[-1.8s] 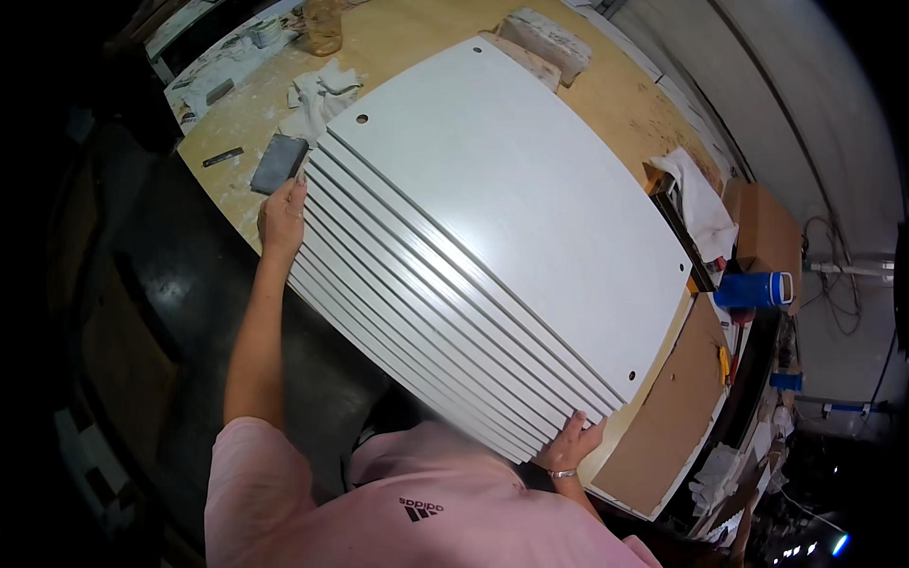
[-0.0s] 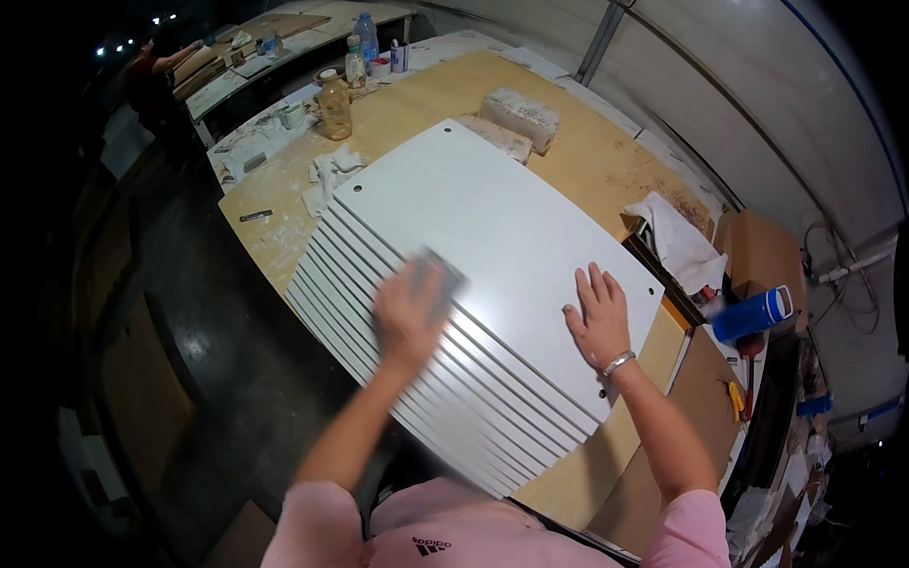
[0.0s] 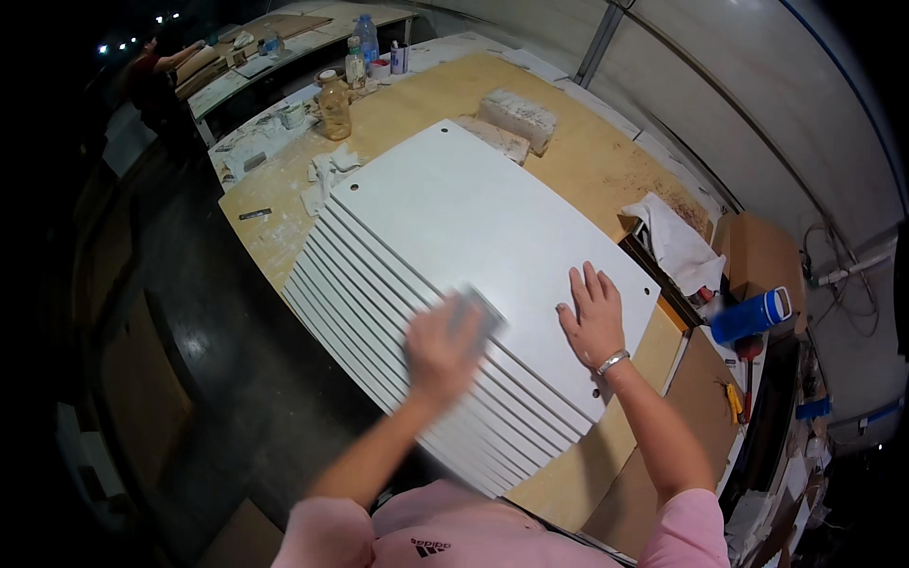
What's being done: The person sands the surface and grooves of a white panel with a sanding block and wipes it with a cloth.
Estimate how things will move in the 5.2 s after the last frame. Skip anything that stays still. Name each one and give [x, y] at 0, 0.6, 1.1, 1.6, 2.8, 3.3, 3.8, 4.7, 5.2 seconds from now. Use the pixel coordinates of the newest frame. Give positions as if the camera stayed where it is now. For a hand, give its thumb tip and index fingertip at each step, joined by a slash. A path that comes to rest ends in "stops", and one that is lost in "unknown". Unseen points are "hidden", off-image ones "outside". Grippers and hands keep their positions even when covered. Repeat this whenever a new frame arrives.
dark gray sanding block: [476, 318] [594, 462] [422, 312] [313, 222] [317, 298] [291, 252] [279, 234] [496, 488] [519, 498]
left hand: [469, 346]/[468, 303] [583, 480]/[604, 452] [406, 326]/[395, 289] [329, 243]/[310, 212] [345, 318]/[320, 288] [314, 276]/[293, 246] [299, 256]/[283, 228] [504, 510]/[503, 483] [519, 518]/[515, 503]
right hand: [561, 309]/[575, 273] [551, 300]/[569, 266] [563, 311]/[578, 274] [564, 309]/[578, 271] [529, 327]/[541, 286] [546, 338]/[550, 294] [554, 338]/[554, 293] [537, 320]/[546, 282] [537, 317]/[544, 285]

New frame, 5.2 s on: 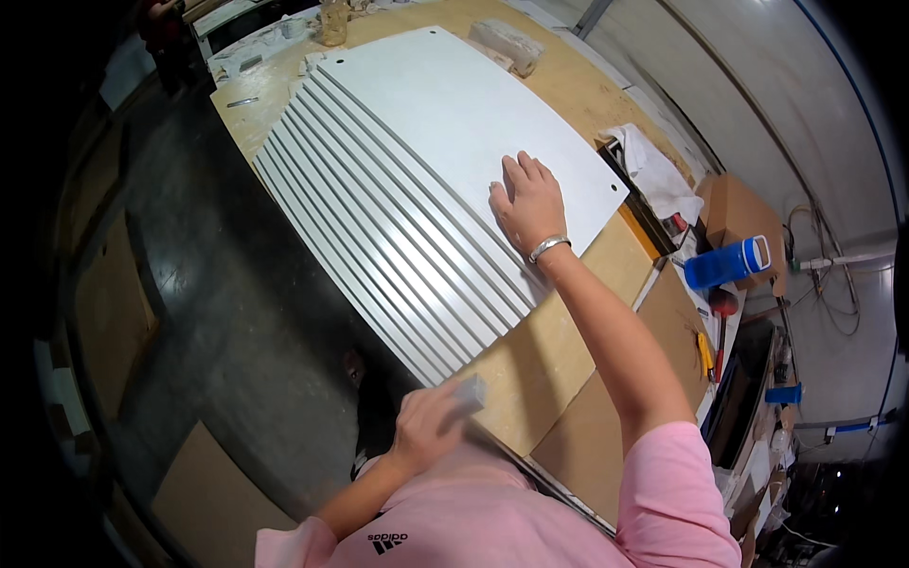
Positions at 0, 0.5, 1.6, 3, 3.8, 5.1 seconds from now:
dark gray sanding block: [462, 399] [435, 347] [265, 142] [435, 375] [431, 350] [423, 399]
left hand: [459, 423]/[455, 399] [430, 363]/[423, 351] [281, 165]/[271, 139] [450, 400]/[449, 376] [438, 374]/[434, 342] [430, 404]/[419, 376]
right hand: [497, 186]/[509, 159] [502, 189]/[512, 161] [520, 213]/[524, 174] [505, 184]/[514, 158] [522, 179]/[533, 167] [462, 343]/[483, 359]

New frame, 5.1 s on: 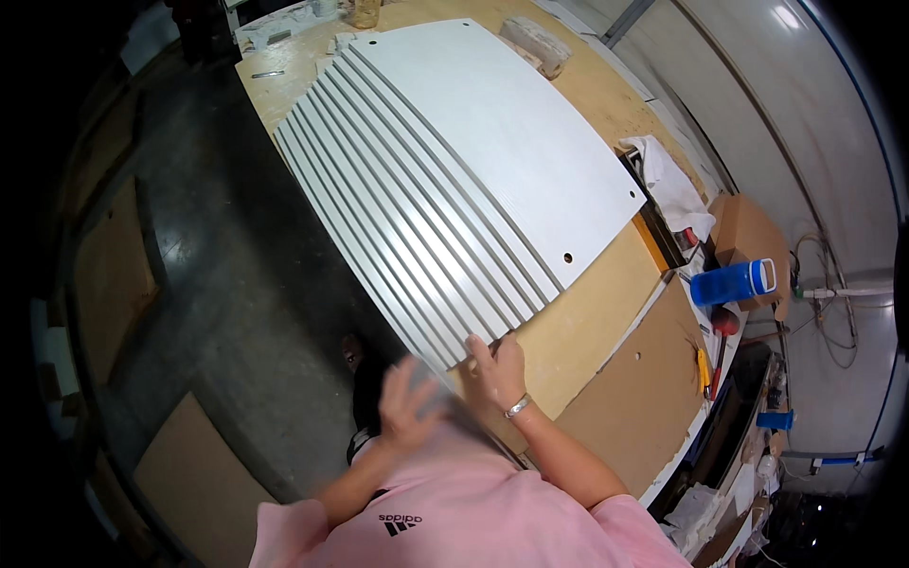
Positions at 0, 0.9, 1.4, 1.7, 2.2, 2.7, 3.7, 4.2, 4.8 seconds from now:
dark gray sanding block: [425, 388] [270, 115] [309, 63] stops
small crumpled white cloth: [338, 45] [338, 45] [357, 47] [368, 18] [478, 34] [470, 47] stops
small light gray pad: [277, 37] [277, 37] [277, 37] [277, 37] [277, 37] [293, 27] [317, 23] [323, 16] [333, 9]
left hand: [430, 395]/[423, 365] [280, 134]/[273, 107] [363, 78]/[363, 58] [358, 39]/[358, 33] [316, 47]/[322, 36] [283, 37]/[288, 36] [320, 4]/[318, 6] [323, 11]/[322, 12] [309, 12]/[309, 11]
right hand: [469, 335]/[488, 354] [507, 385]/[511, 393] [509, 402]/[502, 400] [491, 330]/[489, 337] [456, 57]/[484, 38] [305, 41]/[311, 40] [318, 29]/[317, 29] [326, 22]/[322, 25] [340, 12]/[333, 16]

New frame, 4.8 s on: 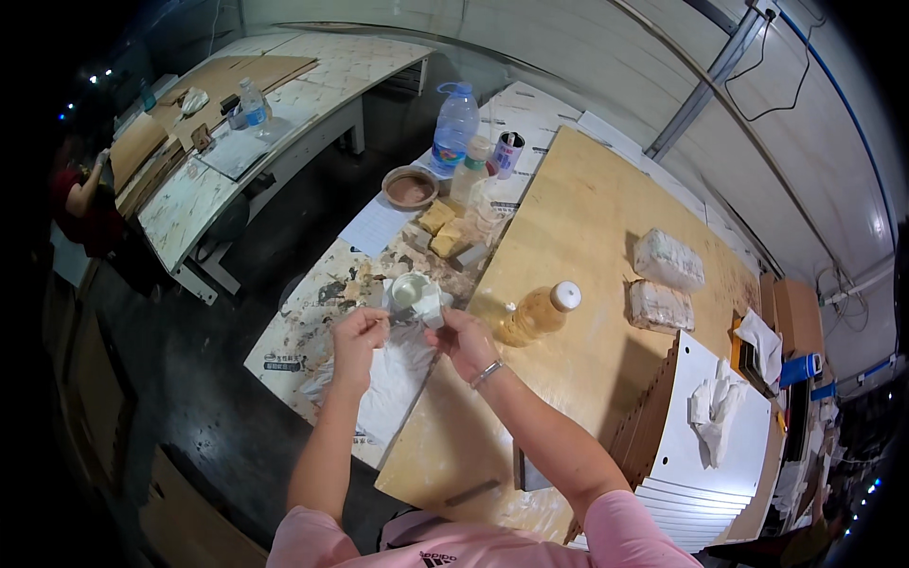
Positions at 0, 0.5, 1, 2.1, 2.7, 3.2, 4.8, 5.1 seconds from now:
small crumpled white cloth: [716, 409] [716, 409] [716, 409] [716, 409] [730, 394] [742, 408] [748, 427] [748, 429]
small light gray pad: [430, 308] [429, 310] [429, 318] [466, 391] [569, 481] [642, 488] [752, 505] [712, 505]
left hand: [384, 321]/[386, 321] [388, 327]/[386, 331] [386, 318]/[386, 322] [458, 403]/[467, 382] [572, 497]/[561, 473] [630, 494]/[634, 487] [740, 512]/[745, 508] [703, 509]/[708, 507]
right hand: [444, 308]/[433, 315] [442, 310]/[432, 317] [444, 317]/[435, 325] [495, 409]/[482, 416] [712, 402]/[716, 390] [729, 405]/[736, 400] [733, 419]/[738, 409] [734, 420]/[741, 414]

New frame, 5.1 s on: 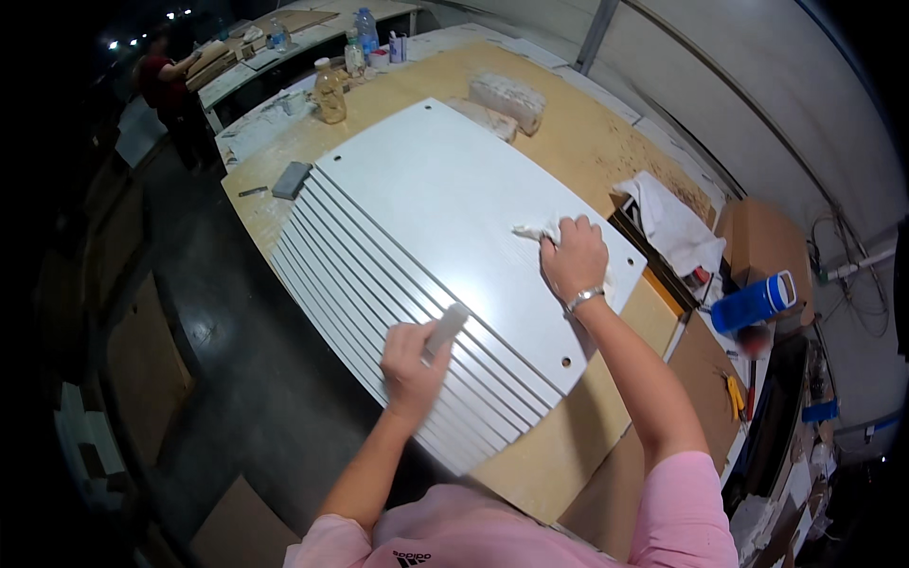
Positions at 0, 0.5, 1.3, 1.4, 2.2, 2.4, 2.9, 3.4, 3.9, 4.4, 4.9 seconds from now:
small light gray pad: [446, 329] [284, 192] [536, 432] [507, 408] [415, 344] [360, 289] [287, 217] [319, 273] [376, 334] [500, 443] [322, 263]
left hand: [440, 340]/[434, 323] [289, 200]/[282, 194] [521, 446]/[524, 428] [499, 424]/[500, 407] [404, 347]/[396, 336] [362, 303]/[353, 290] [290, 228]/[281, 218] [322, 286]/[313, 276] [379, 349]/[370, 336] [484, 447]/[483, 431] [325, 274]/[315, 264]
right hand: [547, 241]/[562, 237] [559, 249]/[572, 243] [550, 238]/[565, 232] [551, 238]/[566, 231] [550, 241]/[564, 235] [558, 244]/[572, 240] [568, 251]/[580, 244] [566, 248]/[577, 242] [560, 239]/[575, 234] [554, 234]/[569, 229] [561, 243]/[574, 238]

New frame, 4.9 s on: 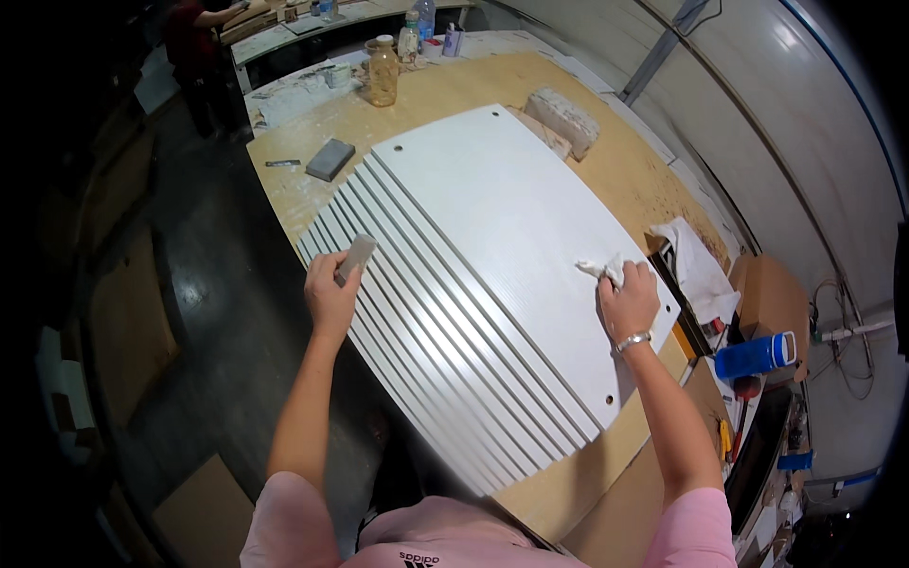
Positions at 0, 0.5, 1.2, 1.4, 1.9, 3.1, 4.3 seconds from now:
small crumpled white cloth: [608, 271] [613, 275] [602, 262] [599, 257] [590, 275] [607, 293] [615, 294]
small light gray pad: [355, 257] [315, 209] [535, 500] [514, 458] [544, 493] [303, 206] [341, 281]
left hand: [357, 270]/[347, 257] [314, 222]/[306, 214] [510, 498]/[520, 487] [506, 474]/[511, 464] [523, 496]/[531, 488] [303, 218]/[296, 207] [341, 295]/[334, 283]
right hand: [606, 278]/[620, 276] [611, 283]/[623, 278] [600, 269]/[614, 265] [599, 268]/[614, 263] [590, 287]/[604, 279] [611, 306]/[621, 291] [616, 304]/[627, 287]

